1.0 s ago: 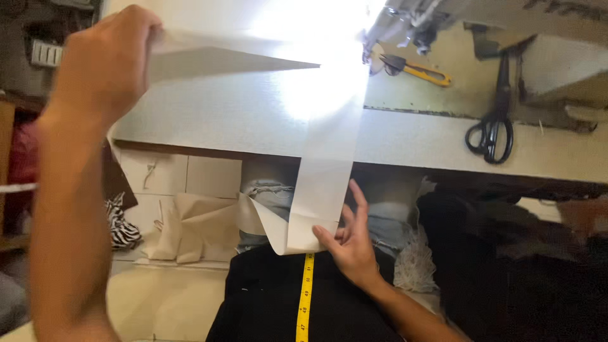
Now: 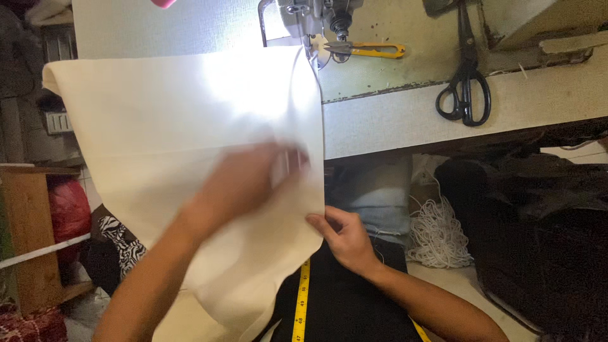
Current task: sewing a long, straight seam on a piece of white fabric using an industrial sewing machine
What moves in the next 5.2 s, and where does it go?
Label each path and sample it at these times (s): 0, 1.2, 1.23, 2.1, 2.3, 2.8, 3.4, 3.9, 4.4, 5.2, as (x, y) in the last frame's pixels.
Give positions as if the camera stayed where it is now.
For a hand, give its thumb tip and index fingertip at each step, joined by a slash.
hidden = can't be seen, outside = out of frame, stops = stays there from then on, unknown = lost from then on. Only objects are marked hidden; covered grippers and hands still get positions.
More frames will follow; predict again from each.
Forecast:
white fabric: (204, 161) (223, 169) (223, 168) (198, 156) (199, 159) (216, 174) (221, 166) (216, 146) (209, 145) (188, 147)
left hand: (295, 174)/(296, 151) (299, 80)/(257, 13) (296, 80)/(258, 12) (288, 169)/(272, 183) (299, 165)/(282, 179) (307, 118)/(311, 98) (297, 114)/(309, 90) (291, 78)/(300, 53) (286, 71)/(296, 42) (258, 297)/(256, 289)
right hand: (311, 215)/(306, 224) (318, 231)/(314, 222) (317, 233)/(314, 224) (302, 79)/(303, 84) (305, 95)/(299, 94) (325, 153)/(311, 148) (325, 144)/(315, 137) (317, 104)/(310, 100) (324, 103)/(325, 60) (314, 204)/(310, 187)

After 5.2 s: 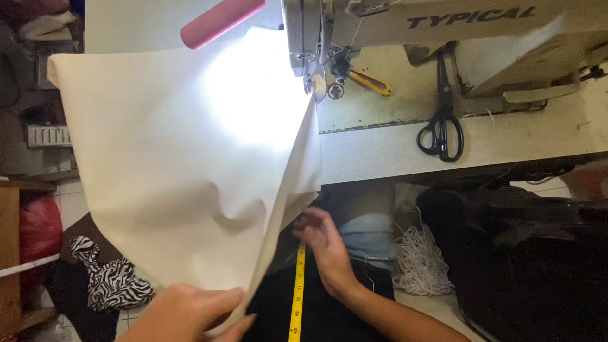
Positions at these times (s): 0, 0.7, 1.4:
white fabric: (190, 171) (207, 178) (208, 176)
left hand: (248, 321)/(247, 313) (309, 327)/(296, 325) (326, 222)/(298, 237)
right hand: (306, 229)/(302, 213) (330, 249)/(317, 244) (320, 255)/(322, 259)

